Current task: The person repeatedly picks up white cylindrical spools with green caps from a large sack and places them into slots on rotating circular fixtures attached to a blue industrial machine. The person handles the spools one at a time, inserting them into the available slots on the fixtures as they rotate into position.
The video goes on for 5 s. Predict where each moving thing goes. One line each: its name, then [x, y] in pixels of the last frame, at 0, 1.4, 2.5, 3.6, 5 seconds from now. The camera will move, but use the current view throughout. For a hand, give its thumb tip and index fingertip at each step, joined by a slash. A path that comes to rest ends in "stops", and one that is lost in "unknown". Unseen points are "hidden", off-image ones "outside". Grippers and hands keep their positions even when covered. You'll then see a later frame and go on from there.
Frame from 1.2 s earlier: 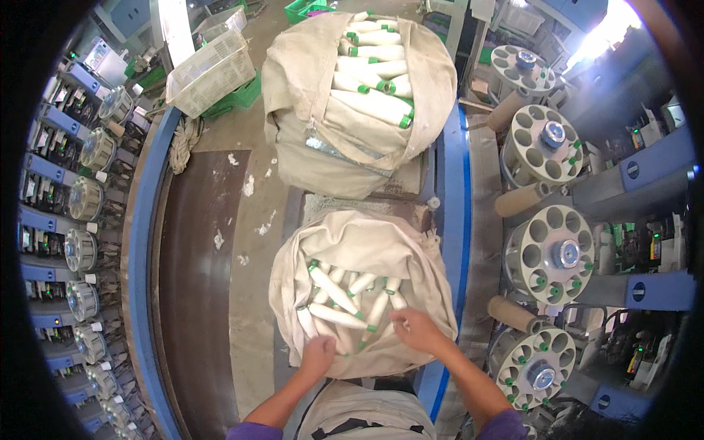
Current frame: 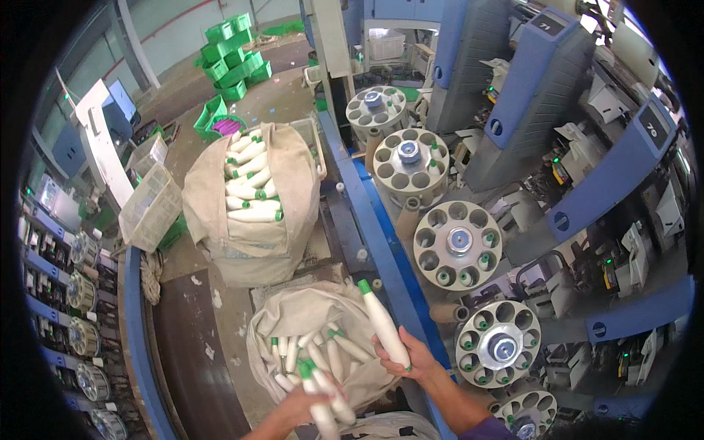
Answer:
white spool with green cap: [384, 324] [496, 230] stops
white spool with green cap: [320, 409] [401, 310] [387, 303] [419, 244] hidden
white spool with green cap: [332, 395] [411, 269] [411, 279] [425, 216] [434, 207]
left hand: [328, 392]/[333, 380] [392, 281]/[387, 264] [357, 267]/[363, 258] [401, 225]/[397, 214] [393, 194]/[408, 205]
right hand: [403, 325]/[374, 340] [481, 232]/[492, 224] [467, 248]/[455, 256] [427, 220]/[427, 223] [414, 214]/[412, 219]

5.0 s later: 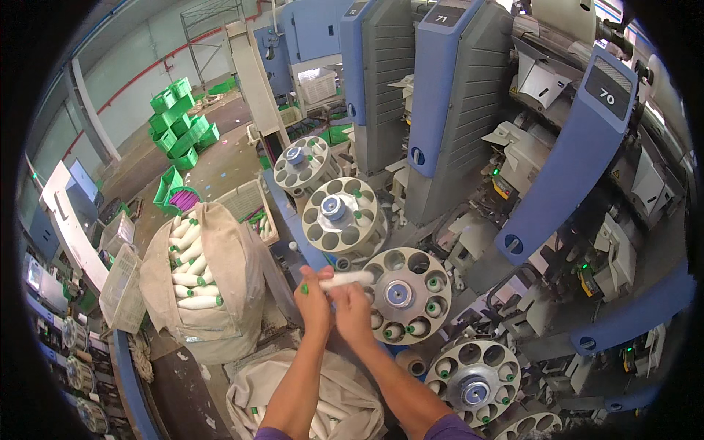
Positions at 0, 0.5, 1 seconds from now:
white spool with green cap: [342, 280] [370, 274] [370, 274]
left hand: [308, 267]/[331, 272] [394, 330]/[401, 326] [335, 361]/[329, 351]
right hand: [335, 283]/[336, 288] [391, 320]/[396, 324] [395, 293]/[400, 290]

